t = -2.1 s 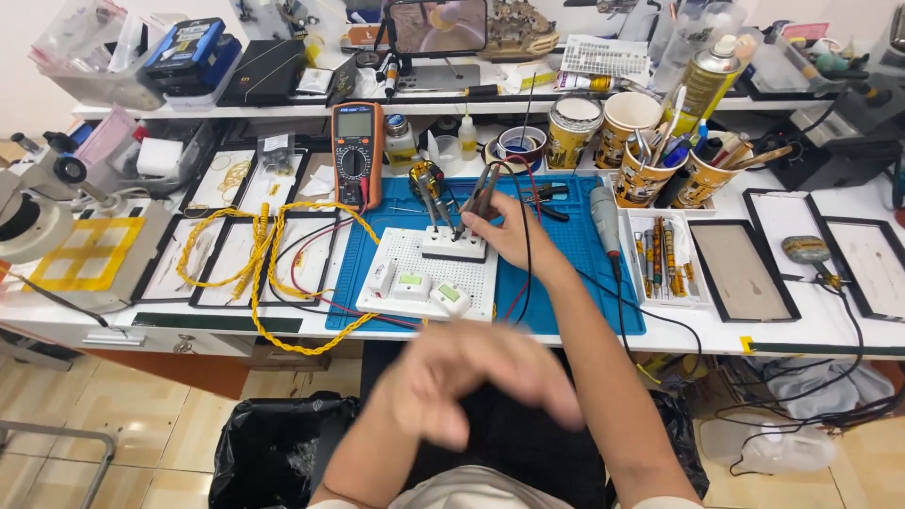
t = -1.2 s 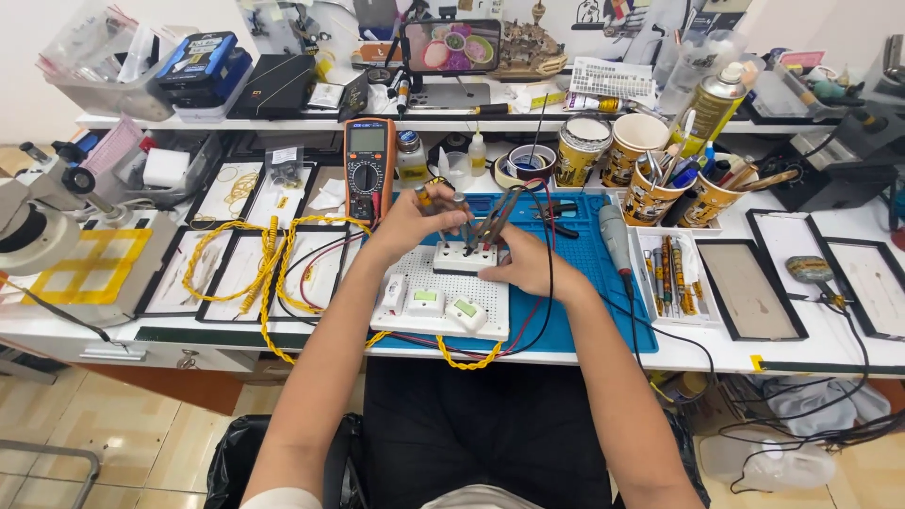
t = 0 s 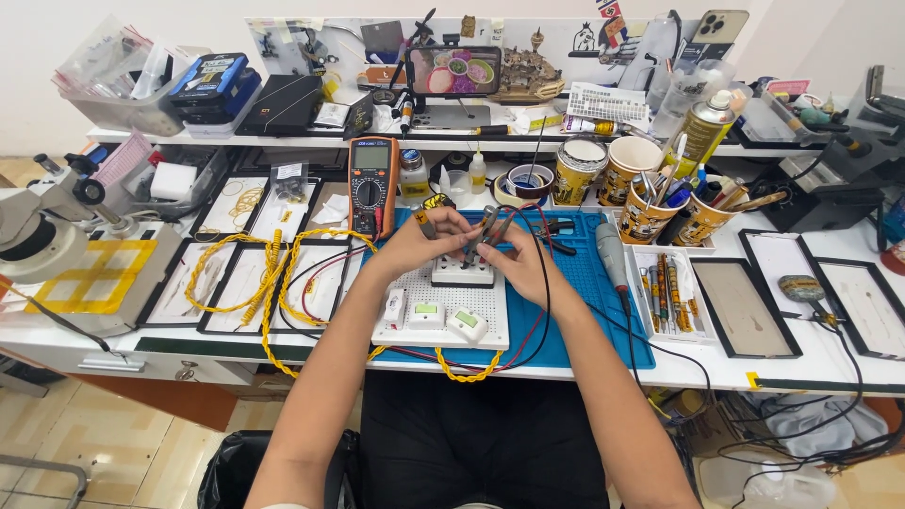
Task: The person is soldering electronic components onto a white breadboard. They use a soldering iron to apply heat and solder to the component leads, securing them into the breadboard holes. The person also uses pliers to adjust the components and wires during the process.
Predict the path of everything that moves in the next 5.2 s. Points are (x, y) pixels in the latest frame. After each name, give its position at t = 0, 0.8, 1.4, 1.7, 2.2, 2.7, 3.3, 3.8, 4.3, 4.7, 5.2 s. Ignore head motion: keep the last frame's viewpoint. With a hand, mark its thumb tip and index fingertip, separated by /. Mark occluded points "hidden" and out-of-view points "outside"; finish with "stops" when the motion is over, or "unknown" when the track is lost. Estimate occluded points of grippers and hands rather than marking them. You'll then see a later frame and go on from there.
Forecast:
pair of gray multimeter probes: (493, 235) (496, 236) (500, 232) (500, 233) (502, 237) (506, 242) (505, 244) (502, 242) (505, 218) stops
slim silver and orange screwdriver: (482, 228) (452, 222) (469, 220) (452, 222) (454, 225) (470, 238) (474, 228) (459, 226) (452, 225) (458, 228) (461, 220)
left hand: (470, 240)/(473, 231) (459, 252)/(461, 228) (458, 252)/(464, 224) (461, 247)/(458, 228) (465, 248)/(464, 233) (466, 256)/(473, 236) (475, 246)/(473, 207) (473, 234)/(484, 216) (460, 228)/(465, 209) (461, 227)/(466, 210) (462, 230)/(464, 176)
right hand: (478, 243)/(470, 230) (478, 246)/(471, 224) (483, 240)/(483, 211) (481, 235)/(477, 217) (481, 236)/(475, 223) (482, 238)/(480, 230) (474, 242)/(464, 233) (476, 245)/(474, 215) (585, 286)/(573, 261) (475, 242)/(462, 197) (462, 229)/(462, 195)

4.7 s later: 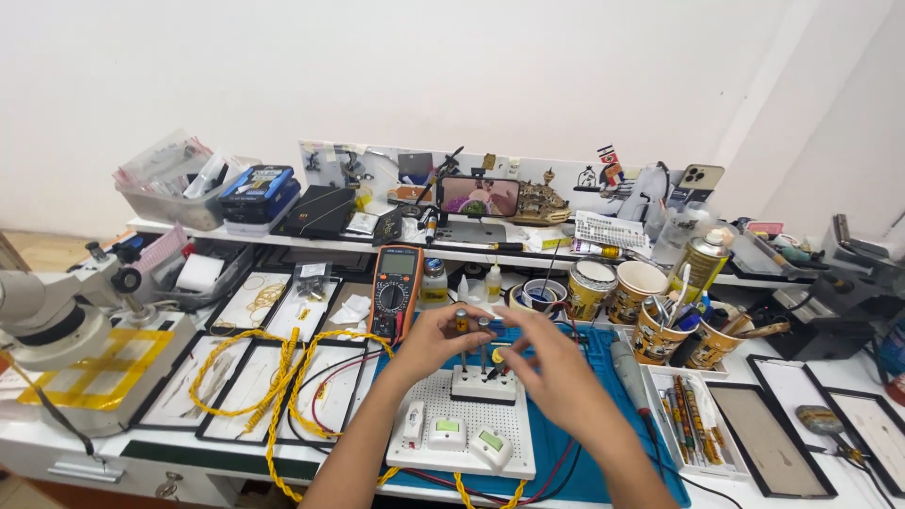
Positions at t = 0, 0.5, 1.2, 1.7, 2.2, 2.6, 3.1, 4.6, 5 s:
slim silver and orange screwdriver: (484, 339) (484, 332) hidden hidden (486, 340) (483, 339) (486, 340) (502, 333) (502, 333)
left hand: (486, 339)/(491, 322) (487, 341)/(491, 290) (481, 335)/(480, 290) (469, 321)/(476, 295) (471, 324)/(478, 294) (470, 322)/(476, 293) (474, 329)/(479, 298) (442, 302)/(436, 281) (442, 480)/(430, 410)
right hand: (504, 355)/(492, 311) (487, 340)/(487, 308) (500, 336)/(507, 326) (479, 359)/(474, 324) (484, 354)/(482, 318) (481, 356)/(478, 317) (481, 356)/(482, 311) (706, 437)/(701, 425) (735, 440)/(716, 430)

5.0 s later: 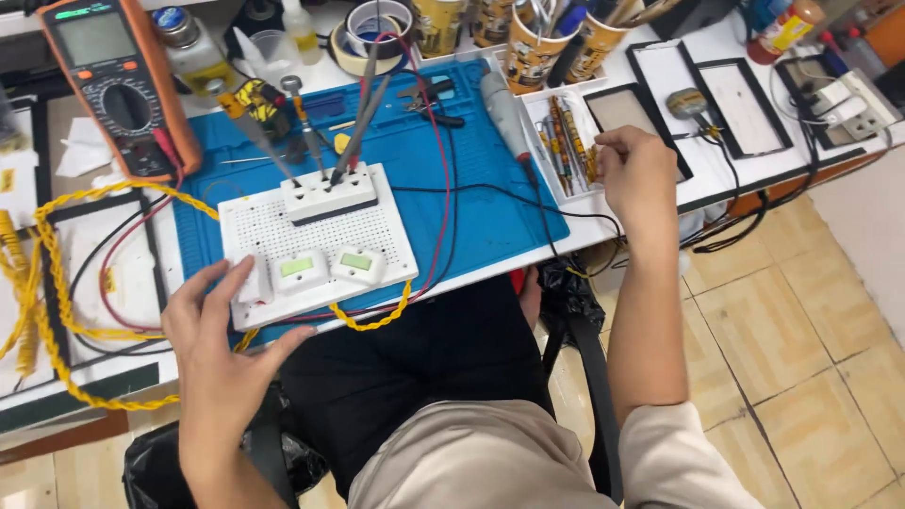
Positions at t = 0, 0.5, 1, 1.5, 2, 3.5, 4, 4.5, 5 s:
white perforated board with socket and switches: (318, 243) (330, 230) (329, 220) (323, 222) (323, 217) (331, 219) (323, 215) (331, 229) (331, 229)
orange and black patterned screwdriver: (563, 139) (563, 139) (563, 132) (517, 177) (406, 197) (338, 174) (326, 190) (290, 217) (305, 231)
left hand: (302, 324)/(247, 257) (338, 299)/(261, 232) (342, 284)/(267, 234) (337, 285)/(267, 241) (337, 279)/(270, 243) (328, 282)/(248, 238) (313, 278)/(253, 238) (268, 272)/(205, 226) (327, 229)/(329, 202)
right hand: (609, 152)/(590, 146) (568, 161)/(574, 144) (580, 151)/(578, 133) (508, 216)/(515, 216) (396, 232)/(421, 210) (344, 236)/(345, 205) (329, 241)/(336, 209) (314, 252)/(299, 229) (317, 257)/(310, 236)

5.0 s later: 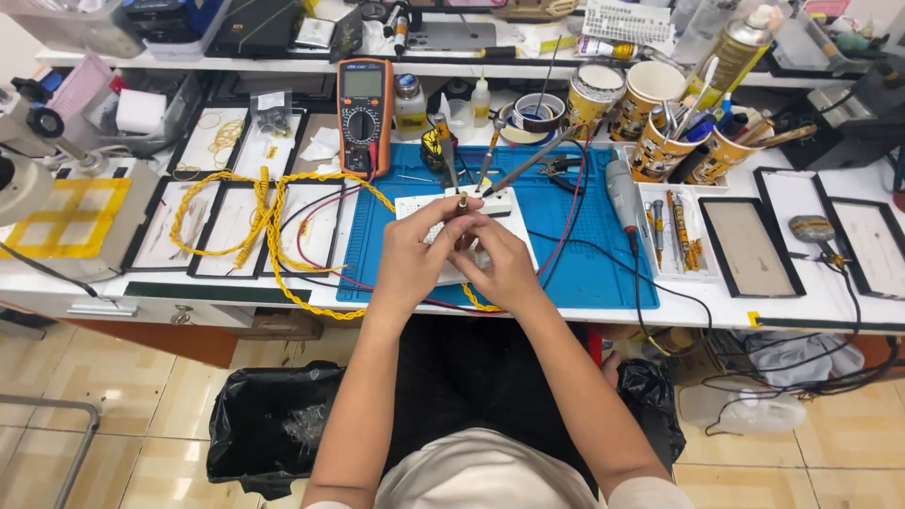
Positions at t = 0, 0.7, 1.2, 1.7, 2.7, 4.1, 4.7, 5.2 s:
left hand: (474, 220)/(484, 201) (467, 219)/(464, 208) (459, 220)/(459, 204) (470, 227)/(474, 202) (474, 227)/(468, 207) (463, 223)/(452, 200) (474, 227)/(470, 185) (479, 225)/(468, 214)

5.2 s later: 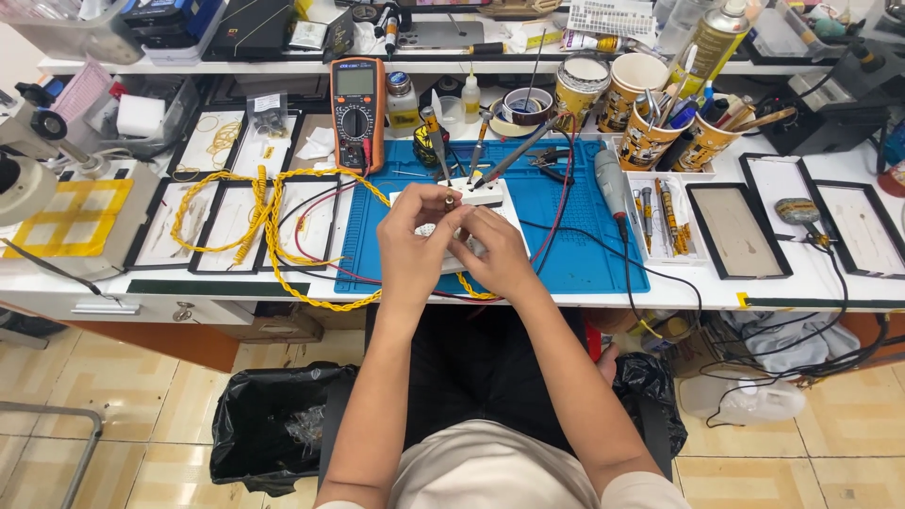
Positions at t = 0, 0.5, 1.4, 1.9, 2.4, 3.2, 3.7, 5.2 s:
left hand: (469, 207)/(458, 196) (464, 208)/(467, 174) (460, 203)/(461, 176) (465, 205)/(450, 196) (459, 202)/(459, 187) (468, 201)/(461, 186) (460, 203)/(467, 180) (468, 202)/(459, 182)

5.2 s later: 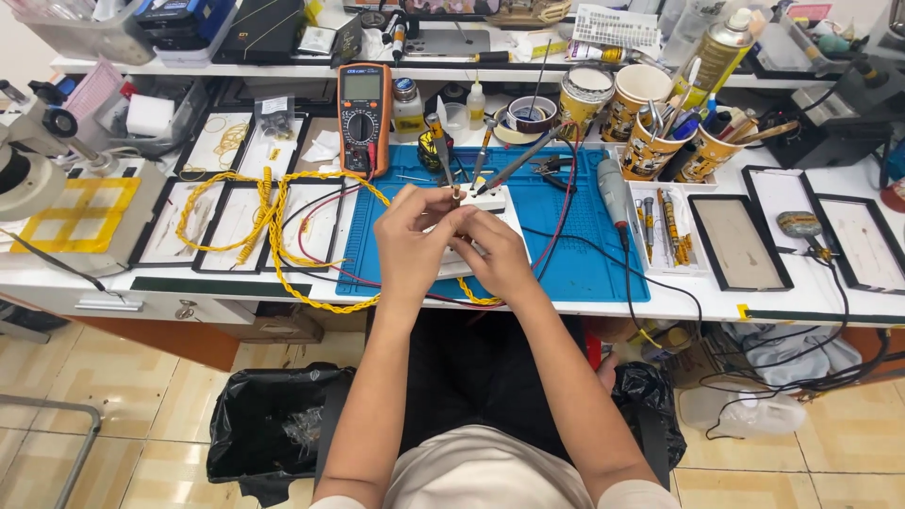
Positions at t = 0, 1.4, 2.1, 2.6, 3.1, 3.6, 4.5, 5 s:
orange and black patterned screwdriver: (457, 204) (461, 196) (459, 204) (457, 202) (461, 204) (454, 212) (446, 225) (449, 213)
left hand: (470, 207)/(461, 187) (471, 197)/(469, 174) (463, 202)/(474, 165) (465, 200)/(468, 169) (471, 206)/(477, 174) (472, 191)/(458, 183) (451, 196)/(450, 177) (461, 205)/(457, 178)

